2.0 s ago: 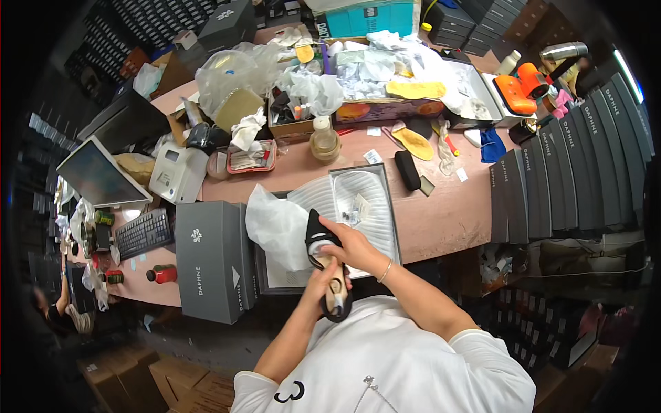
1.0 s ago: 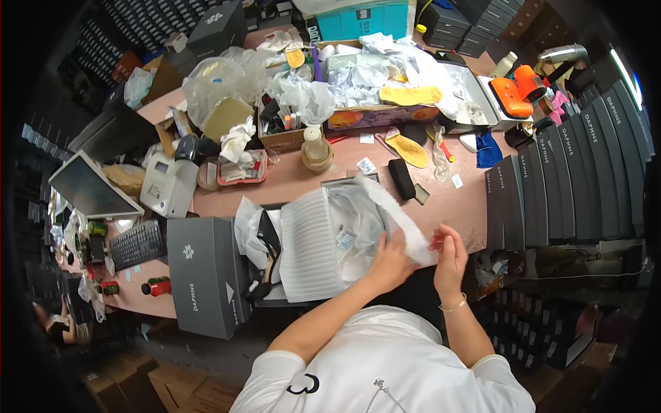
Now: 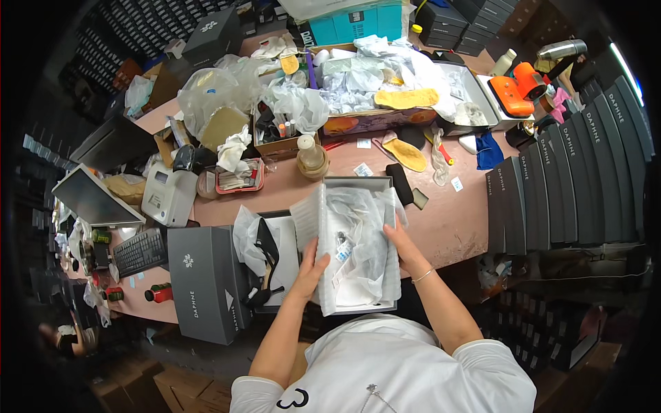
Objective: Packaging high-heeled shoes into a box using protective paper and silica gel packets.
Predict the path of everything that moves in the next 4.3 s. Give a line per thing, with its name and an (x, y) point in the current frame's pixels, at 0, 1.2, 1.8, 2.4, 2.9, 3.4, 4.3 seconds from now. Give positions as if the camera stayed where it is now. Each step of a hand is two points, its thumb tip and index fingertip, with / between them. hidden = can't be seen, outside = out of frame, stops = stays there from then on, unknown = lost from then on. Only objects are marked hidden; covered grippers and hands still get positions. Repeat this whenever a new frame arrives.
white translucent shoe bag: (360, 240) (341, 259) (324, 267) (314, 254) (332, 255) (336, 222) (344, 229)
white ribbed foam sheet: (346, 246) (359, 254) stops
small silica gel packet: (342, 254) hidden (339, 229) (339, 229) hidden hidden hidden
left hand: (326, 253)/(321, 238) (339, 242)/(355, 237) (302, 239)/(320, 236) (311, 245)/(302, 231) (284, 246)/(305, 231) (230, 192)/(253, 186) (338, 245)/(366, 264)
right hand: (385, 224)/(383, 213) (355, 253)/(357, 237) (385, 235)/(386, 240) (344, 299)/(345, 287) (362, 276)/(362, 251) (404, 250)/(389, 240) (370, 234)/(375, 217)

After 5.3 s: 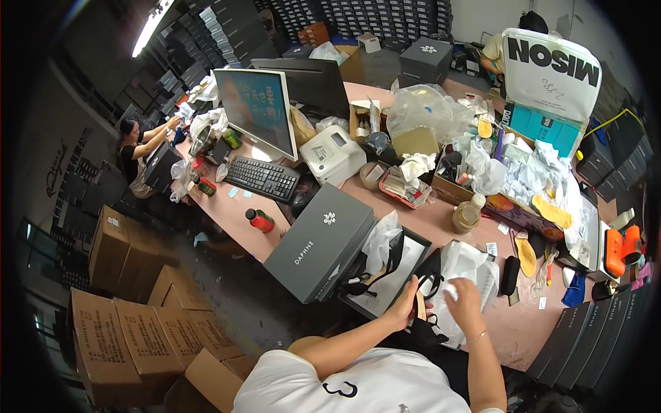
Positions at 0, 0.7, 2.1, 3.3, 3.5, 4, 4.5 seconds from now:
black high-heeled shoe: (424, 307) (411, 289) (412, 331) (413, 315) (413, 310) (415, 328) (413, 307)
white paper toe stuffing: (450, 291) hidden (467, 287) (415, 306) (416, 300) (417, 297) (418, 294)
left hand: (412, 276)/(427, 291) (396, 266)/(416, 281) (424, 275)/(429, 285) (416, 305)/(417, 313) (413, 298)/(415, 304) (413, 302)/(425, 314) (410, 291)/(414, 299)
right hand: (446, 293)/(450, 285) (467, 291)/(469, 277) (404, 320)/(407, 319) (457, 290)/(458, 282) (459, 305)/(463, 299) (421, 296)/(428, 275) (455, 301)/(464, 286)

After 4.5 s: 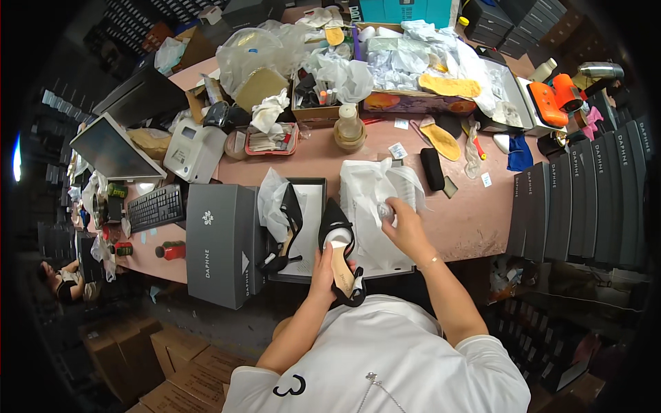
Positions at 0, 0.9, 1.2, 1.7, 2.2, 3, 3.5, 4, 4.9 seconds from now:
black high-heeled shoe: (289, 229) (293, 218) (313, 228) (300, 199) (346, 244) (346, 255) (353, 265) (343, 252) (312, 214)
black high-heeled shoe: (340, 254) (371, 242) (373, 243) (395, 202) (386, 247) (385, 252) (389, 261) (385, 250) (372, 259)
left hand: (325, 242)/(338, 245) (289, 256)/(282, 246) (304, 246)/(314, 229) (302, 223)/(302, 209) (348, 266)/(354, 241) (346, 242)/(354, 247) (359, 268)/(367, 252) (354, 269)/(361, 252) (359, 244)/(359, 208)
right hand: (382, 226)/(382, 207) (380, 230)/(378, 210) (377, 250)/(364, 243) (386, 230)/(387, 223) (388, 249)/(378, 236) (393, 240)/(379, 237) (395, 244)/(377, 239) (392, 262)/(379, 250) (362, 261)/(369, 266)

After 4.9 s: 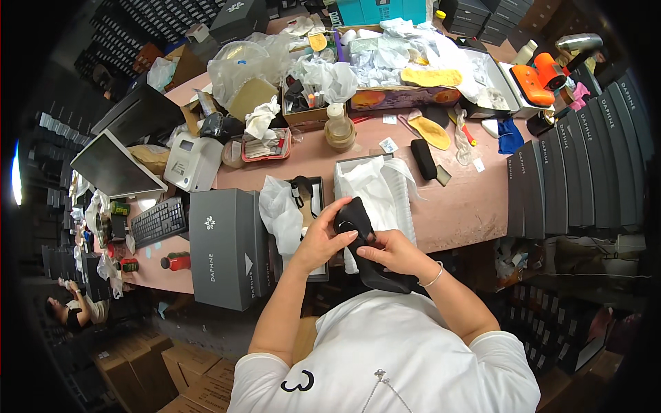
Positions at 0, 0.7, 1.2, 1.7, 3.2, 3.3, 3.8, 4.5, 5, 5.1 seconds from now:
black high-heeled shoe: (369, 248) (367, 244) (376, 219) (407, 195) (353, 220) (349, 221) (348, 242) (366, 245) (370, 243) (374, 244)
beige wiping cloth: (462, 141) (462, 141) (462, 141) (462, 147) (343, 114) (400, 105) (338, 116) (367, 237) stops
clear plastic bottle: (338, 124) (338, 124) (338, 124) (338, 124) (336, 124) (366, 113) (335, 125) stops
left hand: (354, 234)/(352, 200) (332, 220)/(336, 203) (367, 206)/(378, 213) (401, 190)/(410, 197) (344, 214)/(362, 218) (340, 213)/(356, 218) (352, 241)/(355, 241) (375, 255)/(376, 243) (381, 258)/(380, 246) (386, 259)/(384, 247)
right hand: (359, 251)/(367, 255) (360, 240)/(367, 248) (456, 161)/(457, 159) (463, 121)/(466, 121) (343, 121)/(344, 105) (380, 107)/(390, 95) (337, 118)/(336, 110) (375, 247)/(366, 234) (375, 254)/(371, 242) (383, 248)/(377, 238)

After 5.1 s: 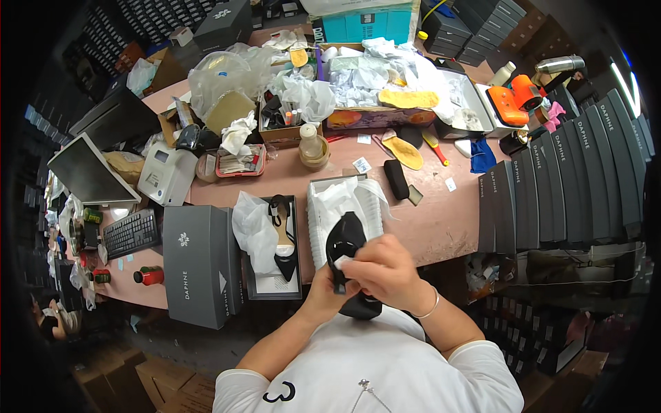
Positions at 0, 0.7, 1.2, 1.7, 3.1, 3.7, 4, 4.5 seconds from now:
black high-heeled shoe: (349, 264) (340, 249) (339, 256) (349, 246) (326, 253) (324, 253) (318, 298) (423, 233)
white translucent shoe bag: (339, 201) (339, 201) (339, 201) (339, 201) (339, 201) (339, 201) (339, 201) (358, 213)
beige wiping cloth: (342, 263) (342, 249) (363, 196) (370, 136) (367, 143) stops
black oblong sponge brush: (396, 179) (396, 179) (396, 179) (395, 179) (368, 203) (399, 177) stops
left hand: (361, 279)/(359, 268) (345, 272)/(348, 256) (341, 277)/(340, 263) (359, 257)/(355, 254) (317, 242)/(330, 239) (313, 238)/(331, 244) (341, 317)/(333, 302) (327, 169)/(326, 177)
right hand: (359, 270)/(354, 261) (359, 258)/(348, 249) (369, 207)/(363, 204) (386, 172)/(396, 163) (381, 219)/(372, 202) (374, 221)/(365, 207) (355, 316)/(321, 284) (455, 260)/(419, 250)

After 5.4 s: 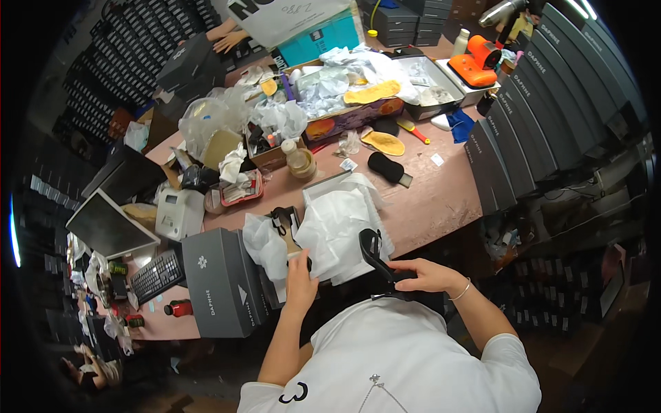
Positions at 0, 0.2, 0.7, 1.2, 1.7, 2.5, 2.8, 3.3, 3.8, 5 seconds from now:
black high-heeled shoe: (381, 264) (375, 271) (392, 246) (381, 245) hidden hidden hidden hidden hidden hidden
white translucent shoe bag: (333, 229) (337, 228) (357, 212) (356, 223) (369, 222) (368, 215) (419, 208) (343, 229) (325, 238) hidden
white ribbed foam sheet: (368, 212) (368, 212) (368, 212) (368, 212) (368, 212) (368, 212) (368, 212) (338, 219) (326, 222) (345, 230)
left hand: (318, 267)/(311, 255) (328, 245)/(327, 234) (336, 204)/(333, 199) (384, 269)/(394, 255) (390, 310)/(401, 299) (379, 266)/(372, 249) (346, 284)/(347, 285) (340, 275)/(339, 275) (345, 290)/(341, 287) (351, 247)/(347, 239)
right hand: (397, 288)/(385, 268) (401, 296)/(384, 275) (425, 246)/(395, 250) (401, 253)/(377, 241) (351, 223)/(364, 200) (395, 235)/(379, 228) (416, 219)/(409, 209) (350, 255)/(354, 244) (342, 262)/(342, 253) (381, 222)/(372, 214)

